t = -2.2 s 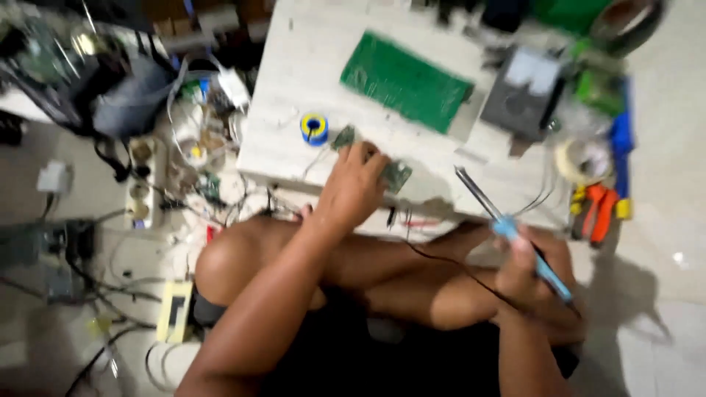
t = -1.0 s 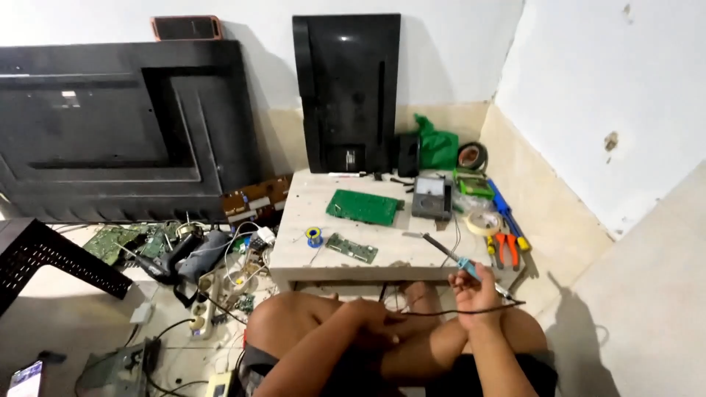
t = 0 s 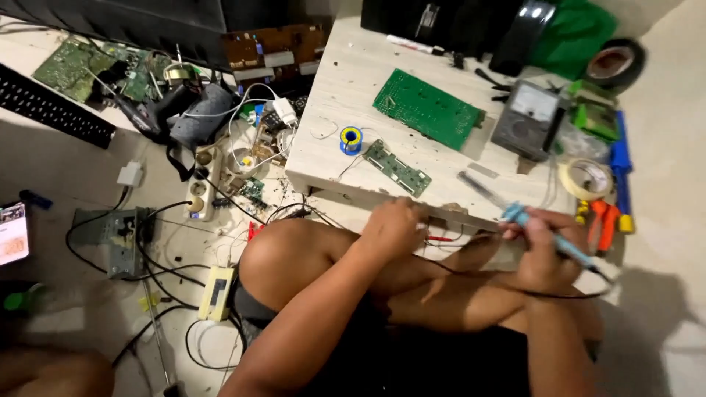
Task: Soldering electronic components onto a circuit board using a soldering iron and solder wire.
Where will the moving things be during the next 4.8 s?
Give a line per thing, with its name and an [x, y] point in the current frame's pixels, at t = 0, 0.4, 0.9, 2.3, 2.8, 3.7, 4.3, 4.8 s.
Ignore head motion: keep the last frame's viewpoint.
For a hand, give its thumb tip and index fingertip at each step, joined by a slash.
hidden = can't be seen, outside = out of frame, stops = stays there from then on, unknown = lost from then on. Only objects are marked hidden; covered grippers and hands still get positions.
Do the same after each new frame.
blue-handled soldering iron: [516, 215] [494, 200] [490, 194] [495, 195] [490, 195] [484, 190] stops
small narrow green circuit board: [397, 168] [396, 146] [402, 136] [403, 144] [404, 146] [402, 138] stops
left hand: [429, 232]/[421, 219] [427, 204]/[421, 171] [423, 205]/[420, 165] [420, 208]/[418, 168] [419, 213]/[418, 170] [419, 206]/[417, 164] stops
right hand: [535, 220]/[537, 211] [508, 207]/[510, 198] [503, 199]/[503, 190] [510, 200]/[511, 193] [502, 200]/[504, 193] [496, 195]/[499, 190] stops

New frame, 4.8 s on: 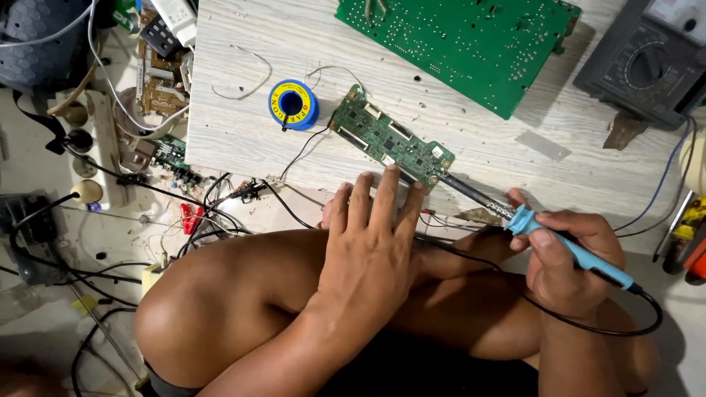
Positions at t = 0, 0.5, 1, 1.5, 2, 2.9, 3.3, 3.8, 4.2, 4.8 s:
small narrow green circuit board: [390, 139] [391, 138] [392, 138] [391, 139] [391, 138] [392, 139] [391, 139] [391, 141] [391, 141] [381, 149]

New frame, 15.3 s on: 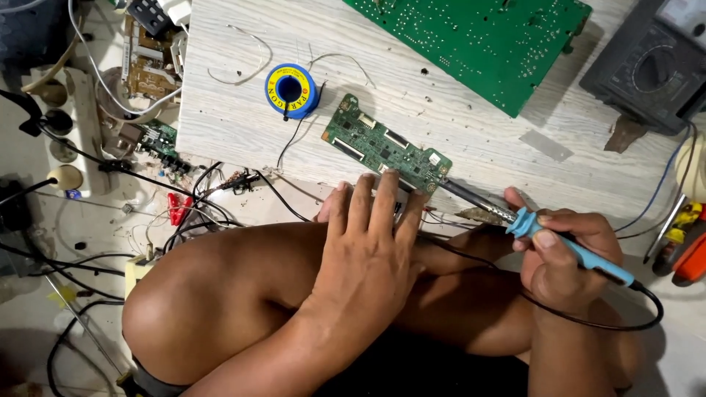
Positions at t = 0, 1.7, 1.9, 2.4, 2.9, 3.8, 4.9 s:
blue-handled soldering iron: [524, 224] hidden [644, 276] [654, 350] [549, 275] [536, 240] [533, 237]
small narrow green circuit board: [386, 147] [421, 252] [421, 252] [421, 252] [422, 212] [422, 156] [422, 156]
left hand: [419, 258]/[417, 187] [437, 218]/[452, 191] [427, 262]/[433, 219] [410, 265]/[407, 211] [419, 267]/[421, 213] [429, 267]/[428, 193] [428, 265]/[428, 192]

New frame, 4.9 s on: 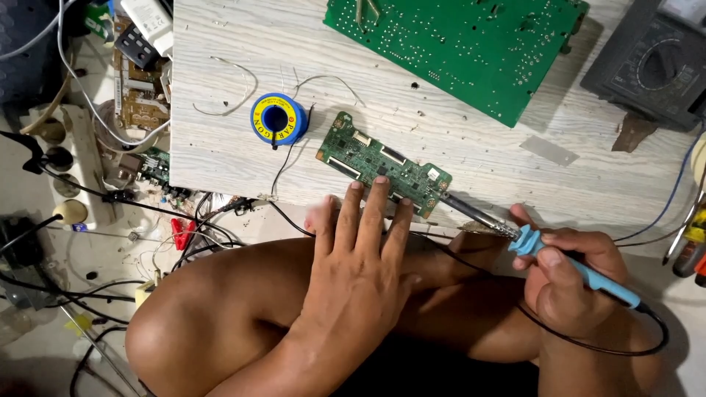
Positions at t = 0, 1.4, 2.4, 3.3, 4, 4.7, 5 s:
blue-handled soldering iron: [527, 241] [526, 242] [596, 276] [608, 275] [595, 272] [611, 339] [598, 353]
small narrow green circuit board: [384, 165] [383, 165] [382, 183] [379, 224] stops
left hand: [414, 277]/[405, 200] [413, 276]/[404, 200] [436, 288]/[403, 215] [487, 300]/[545, 305] [459, 261]/[484, 222] [456, 285]/[487, 267] [431, 268]/[448, 233]
right hand: [553, 254]/[557, 247] [550, 253]/[554, 247] [616, 301]/[626, 295] [660, 281]/[645, 300] [644, 279]/[632, 288] [618, 371]/[662, 356] [586, 382]/[638, 384]

